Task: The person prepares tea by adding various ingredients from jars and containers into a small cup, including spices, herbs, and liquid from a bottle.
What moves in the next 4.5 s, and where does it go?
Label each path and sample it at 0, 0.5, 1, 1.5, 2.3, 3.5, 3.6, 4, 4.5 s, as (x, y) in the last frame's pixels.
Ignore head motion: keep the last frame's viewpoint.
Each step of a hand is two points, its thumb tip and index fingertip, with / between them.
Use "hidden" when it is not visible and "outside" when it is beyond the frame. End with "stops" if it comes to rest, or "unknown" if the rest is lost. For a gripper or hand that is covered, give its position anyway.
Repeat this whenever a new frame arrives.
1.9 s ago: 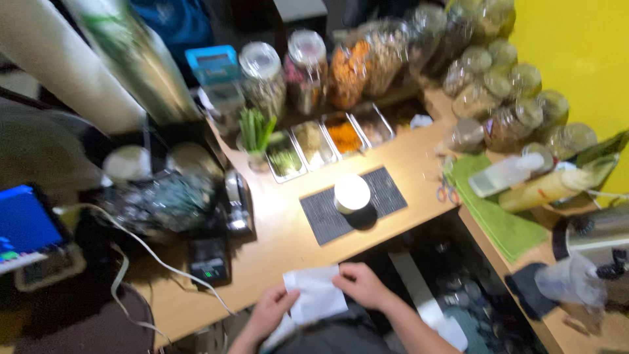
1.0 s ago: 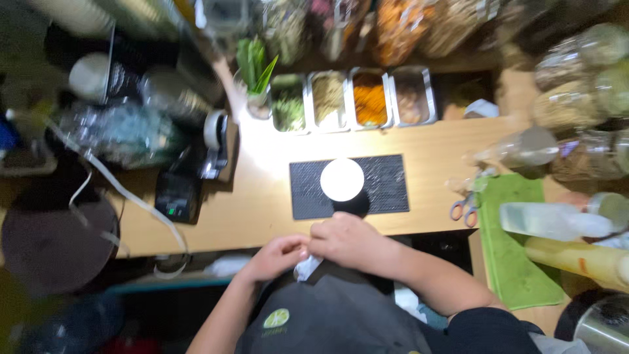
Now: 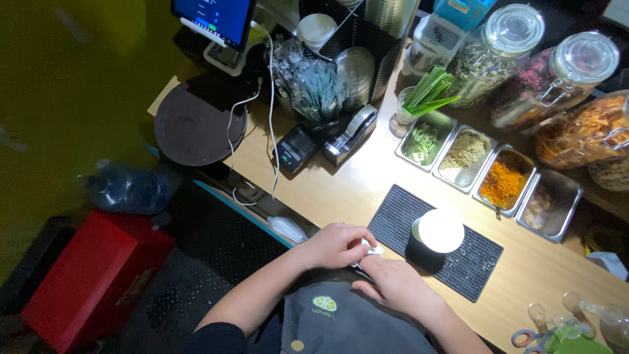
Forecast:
white paper filter bag: (370, 252) (386, 275) (469, 243) (462, 221) (443, 223) stops
left hand: (367, 249)/(372, 245) (383, 291)/(414, 261) (393, 239)/(401, 222) (360, 241)/(362, 229) (363, 212)/(352, 220) (353, 214)/(346, 218) (355, 218)/(354, 220) (236, 146)/(240, 141) (249, 56)/(241, 25)
right hand: (356, 289)/(363, 270) (381, 290)/(380, 289) (469, 264)/(474, 264) (457, 246)/(461, 235) (267, 292)/(245, 278) (230, 279)/(223, 269) (234, 271)/(237, 259) (348, 216)/(348, 209) (372, 206)/(376, 206)

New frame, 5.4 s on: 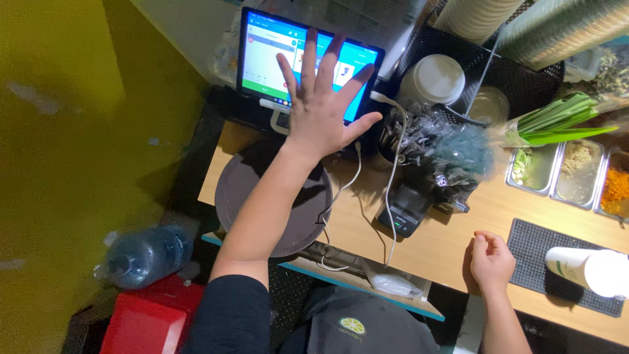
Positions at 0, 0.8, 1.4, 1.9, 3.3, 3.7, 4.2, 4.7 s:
left hand: (379, 114)/(371, 69) (309, 106)/(289, 86) (312, 98)/(287, 65) (320, 113)/(297, 82) (355, 125)/(340, 92) (356, 133)/(341, 100) (355, 128)/(340, 96) (370, 120)/(355, 82)

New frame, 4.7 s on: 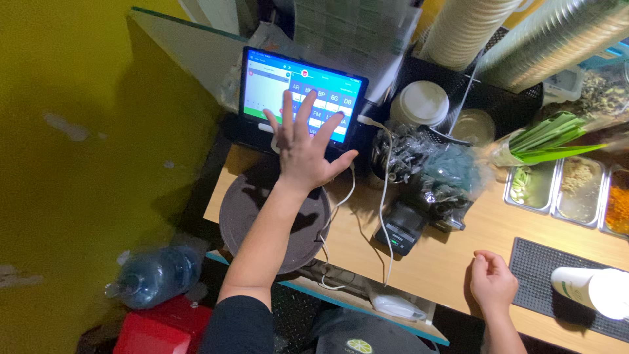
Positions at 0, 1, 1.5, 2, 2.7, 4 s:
left hand: (356, 151)/(341, 119) (333, 172)/(317, 145) (318, 147)/(300, 119) (345, 150)/(334, 120) (362, 128)/(349, 96) (359, 131)/(344, 99)
right hand: (480, 257)/(480, 257) (482, 256)/(481, 256) (481, 255)/(480, 255) (475, 256)/(474, 253) (467, 257)/(466, 254) (458, 261)/(457, 258)

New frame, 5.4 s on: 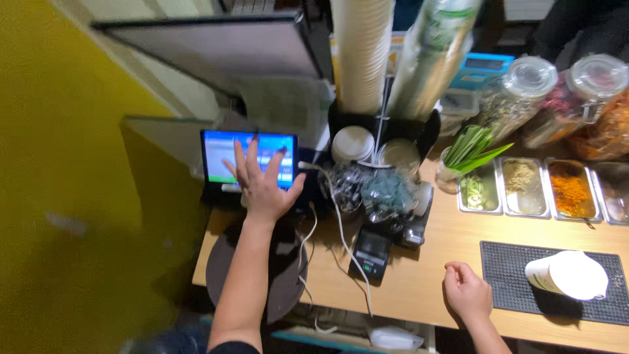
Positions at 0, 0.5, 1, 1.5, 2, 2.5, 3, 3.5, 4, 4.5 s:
left hand: (303, 176)/(284, 155) (301, 182)/(279, 161) (274, 200)/(245, 180) (265, 188)/(240, 174) (280, 187)/(257, 171) (291, 186)/(262, 168) (290, 205)/(263, 186) (292, 207)/(271, 190) (412, 324)/(408, 304) (583, 303)/(557, 234)
right hand: (450, 268)/(450, 265) (453, 264)/(454, 263) (456, 258)/(456, 259) (459, 257)/(459, 259) (460, 256)/(460, 258) (459, 257)/(459, 259) (458, 258)/(458, 259) (457, 260)/(457, 259) (477, 313)/(474, 307) (575, 298)/(592, 256)

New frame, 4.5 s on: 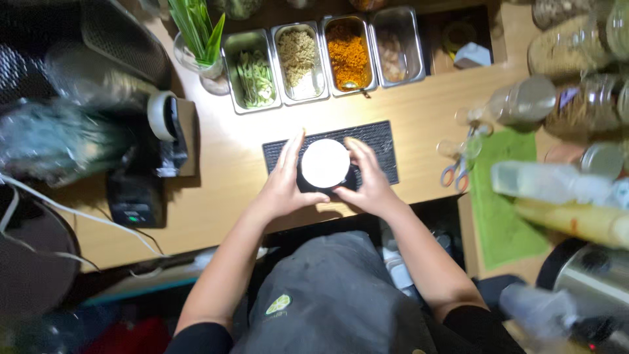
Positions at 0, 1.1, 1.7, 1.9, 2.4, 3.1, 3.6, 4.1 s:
white paper filter bag: (325, 162) (321, 172) (311, 169) (310, 166) (290, 161) (301, 157) (295, 162) (290, 162)
white paper cup: (325, 165) (319, 175) (308, 171) (308, 169) (290, 164) (301, 160) (296, 165) (289, 166)
small metal measuring spoon: (363, 91) (350, 79) (352, 70) (352, 72) (346, 85) (350, 77) (346, 67) (342, 87)
left hand: (328, 200)/(304, 133) (335, 189)/(306, 159) (320, 189)/(299, 153) (319, 188)/(300, 152) (304, 181)/(277, 148) (317, 180)/(287, 145) (311, 183)/(283, 150) (306, 183)/(278, 150)
right hand: (336, 190)/(348, 144) (352, 83)/(350, 82) (360, 85)/(356, 79) (360, 83)/(356, 78) (359, 95)/(353, 91) (360, 77)/(355, 74) (354, 68)/(353, 67) (353, 83)/(349, 86)

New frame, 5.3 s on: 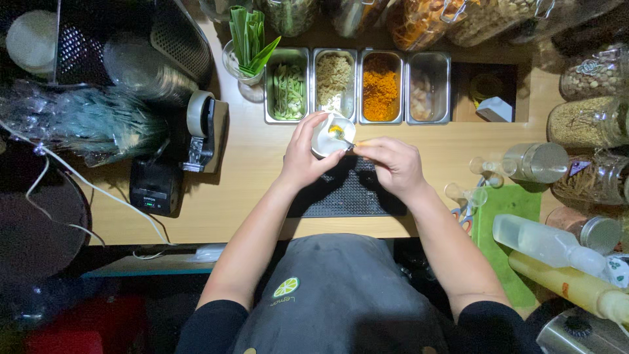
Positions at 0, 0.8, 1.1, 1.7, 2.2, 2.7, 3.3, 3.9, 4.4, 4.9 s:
white paper filter bag: (332, 136) (327, 142) (326, 143) (326, 143) (323, 143) (325, 139) (330, 144) (330, 145) (310, 167) (310, 168)
white paper cup: (331, 139) (326, 146) (324, 147) (324, 147) (321, 148) (324, 143) (329, 148) (328, 149) (309, 171) (308, 173)
small metal measuring spoon: (344, 140) (383, 94) (381, 105) (379, 105) (409, 95) (368, 123) (343, 151) (355, 142) (382, 103) (336, 66)
left hand: (340, 153)/(323, 116) (334, 165)/(317, 118) (333, 166)/(318, 119) (333, 166)/(319, 117) (336, 165)/(316, 121) (338, 161)/(316, 115) (342, 165)/(319, 122) (341, 165)/(318, 120) (322, 187)/(302, 146) (322, 188)/(300, 147)
right hand: (372, 157)/(359, 149) (393, 103)/(385, 99) (385, 101)/(385, 103) (388, 101)/(384, 101) (431, 93)/(420, 90) (404, 125)/(393, 121) (372, 167)/(358, 159) (390, 145)/(379, 140) (398, 112)/(391, 106) (351, 76)/(341, 70)

